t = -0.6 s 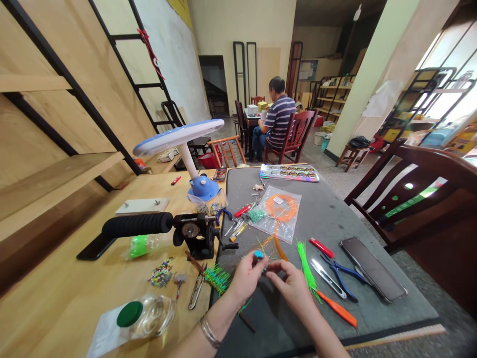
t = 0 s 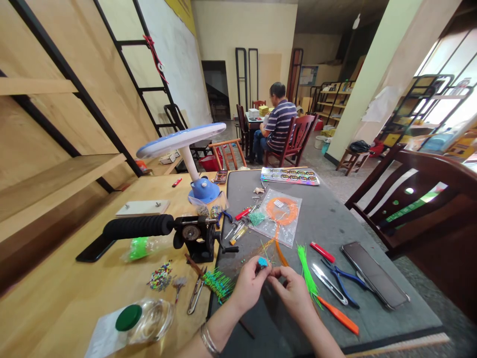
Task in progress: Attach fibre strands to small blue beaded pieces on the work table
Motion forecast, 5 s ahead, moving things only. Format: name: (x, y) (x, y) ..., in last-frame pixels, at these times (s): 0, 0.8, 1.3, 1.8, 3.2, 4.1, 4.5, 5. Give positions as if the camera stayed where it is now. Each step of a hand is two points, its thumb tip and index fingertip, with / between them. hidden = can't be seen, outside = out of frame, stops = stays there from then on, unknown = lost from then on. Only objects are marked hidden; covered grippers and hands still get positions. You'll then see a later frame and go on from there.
small blue beaded piece: (262, 263) (267, 280) (283, 288) (285, 305) (294, 317) (293, 315) (291, 312) (289, 309)
thin green fibre strand: (266, 259) (274, 268) (292, 290) (297, 306) (305, 317) (304, 315) (302, 311) (300, 309)
left hand: (272, 265)/(272, 269) (267, 284)/(276, 288) (292, 291)/(295, 289) (293, 308)/(294, 312) (299, 321)/(302, 322) (299, 319)/(302, 321) (296, 316)/(299, 317) (295, 312)/(297, 313)
right hand: (270, 277)/(268, 278) (283, 259)/(281, 263) (295, 286)/(289, 283) (311, 320)/(312, 292) (311, 337)/(314, 303) (306, 331)/(306, 302) (303, 329)/(303, 300) (302, 325)/(304, 296)

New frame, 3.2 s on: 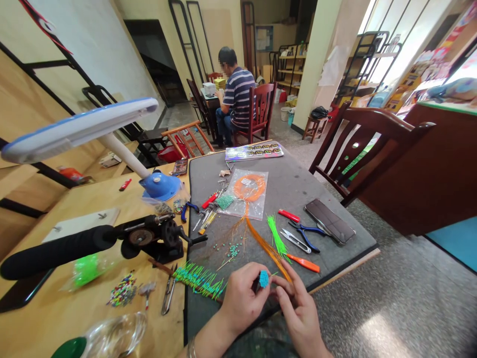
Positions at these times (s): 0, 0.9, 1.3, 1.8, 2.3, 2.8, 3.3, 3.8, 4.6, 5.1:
small blue beaded piece: (263, 279) (262, 278) (261, 276) (259, 274) (247, 259) (240, 248) (241, 249) (245, 250) (241, 249) (236, 245)
red lighter: (289, 216) (289, 216) (289, 216) (289, 216) (289, 216) (288, 209) (266, 252) (263, 253) (284, 229) (294, 217)
thin green fibre strand: (274, 275) (273, 274) (271, 271) (269, 270) (259, 257) (251, 246) (252, 247) (256, 249) (254, 249) (251, 244)
left hand: (268, 281)/(270, 281) (268, 279)/(270, 280) (265, 277)/(268, 277) (264, 275)/(266, 275) (255, 260)/(255, 265) (249, 249)/(248, 254) (250, 249)/(250, 254) (252, 252)/(253, 257) (251, 252)/(250, 257) (250, 246)/(249, 250)
right hand: (279, 289)/(281, 261) (275, 287)/(275, 262) (272, 286)/(272, 262) (271, 283)/(273, 259) (301, 235)/(297, 230) (287, 211)/(284, 213) (265, 235)/(262, 261) (263, 238)/(260, 261) (275, 223)/(276, 238) (267, 230)/(265, 231)

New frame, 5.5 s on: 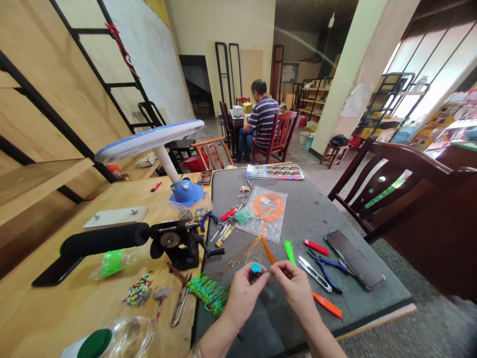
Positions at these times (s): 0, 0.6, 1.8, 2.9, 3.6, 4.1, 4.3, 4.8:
small blue beaded piece: (256, 268) (253, 268) (257, 270) (262, 282) (263, 286) stops
thin green fibre strand: (269, 272) (269, 272) (265, 286) (269, 288) (270, 290) stops
left hand: (271, 273)/(268, 275) (267, 269)/(266, 273) (265, 274)/(263, 283) (263, 286)/(264, 290) (266, 285)/(267, 292) (266, 287)/(267, 295) (267, 287)/(266, 298) (269, 289)/(266, 304)
right hand: (270, 266)/(272, 272) (275, 270)/(273, 264) (266, 272)/(268, 278) (269, 286)/(270, 276) stops

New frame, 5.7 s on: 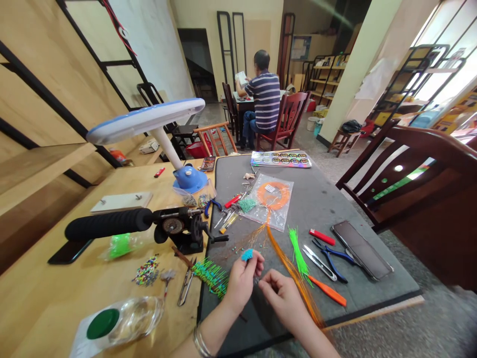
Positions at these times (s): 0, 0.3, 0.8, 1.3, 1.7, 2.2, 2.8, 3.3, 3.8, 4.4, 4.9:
small blue beaded piece: (247, 256) (242, 249) (243, 245) (252, 254) (253, 255) (250, 247) (244, 240) (237, 236) stops
thin green fibre strand: (258, 278) (256, 276) (258, 268) (261, 268) (268, 267) (263, 264) (259, 262) (255, 261) (257, 259) (258, 266) (257, 267)
left hand: (259, 252)/(263, 261) (251, 239)/(253, 249) (255, 241)/(259, 242) (259, 254)/(266, 247) (269, 258)/(268, 261) (265, 249)/(261, 255) (258, 241)/(256, 246) (251, 234)/(249, 240) (251, 238)/(250, 245) stops
right hand: (259, 282)/(265, 293) (260, 281)/(264, 294) (260, 277)/(261, 285) (260, 277)/(262, 288) (267, 267)/(267, 276) (263, 261)/(263, 271) (260, 259)/(257, 268) (256, 263)/(255, 272) (260, 259)/(258, 266) (258, 261)/(256, 269) (257, 263)/(255, 272)

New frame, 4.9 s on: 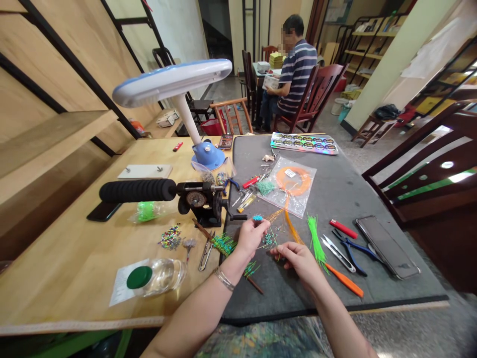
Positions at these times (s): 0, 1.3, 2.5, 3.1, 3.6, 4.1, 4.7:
small blue beaded piece: (257, 219) (262, 234) (268, 241) (268, 242) (271, 245) stops
thin green fibre strand: (275, 249) (288, 266) (285, 259) (283, 258) (285, 259) (286, 257) (287, 253)
left hand: (270, 221)/(267, 227) (270, 239)/(271, 240) (283, 250)/(279, 250) (285, 254)/(280, 251) (288, 260)/(284, 257) (287, 256)/(286, 256) (289, 253)/(288, 255)
right hand: (276, 245)/(272, 253) (289, 262)/(290, 271) (288, 260)/(288, 267) (285, 259)/(285, 266) (284, 259)/(286, 267) (290, 257)/(283, 256) (293, 255)/(286, 251)

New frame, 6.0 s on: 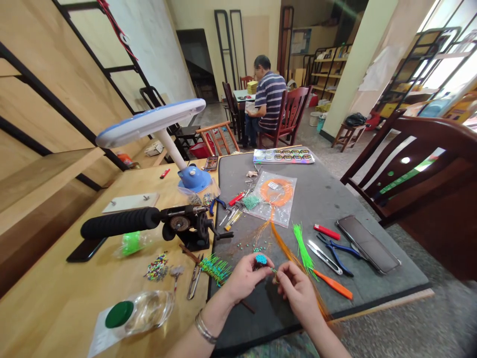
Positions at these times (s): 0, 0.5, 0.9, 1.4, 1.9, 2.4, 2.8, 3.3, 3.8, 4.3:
small blue beaded piece: (261, 261) (261, 260) (261, 260) (262, 264) (254, 251) (274, 274) (266, 261) (260, 256) (261, 259) (269, 268)
left hand: (275, 269)/(273, 267) (274, 268)/(273, 267) (273, 270)/(272, 268) (277, 275)/(271, 274) (262, 257)/(259, 259) (272, 277)/(284, 272) (276, 272)/(278, 266) (275, 263)/(273, 257) (271, 264)/(272, 267) (279, 271)/(280, 272)
right hand: (275, 270)/(278, 279) (275, 269)/(276, 278) (272, 269)/(274, 277) (275, 273)/(273, 279) (277, 276)/(282, 281) (276, 270)/(282, 278) (280, 265)/(283, 271) (275, 267)/(278, 274) (289, 268)/(289, 273) (279, 268)/(281, 279)

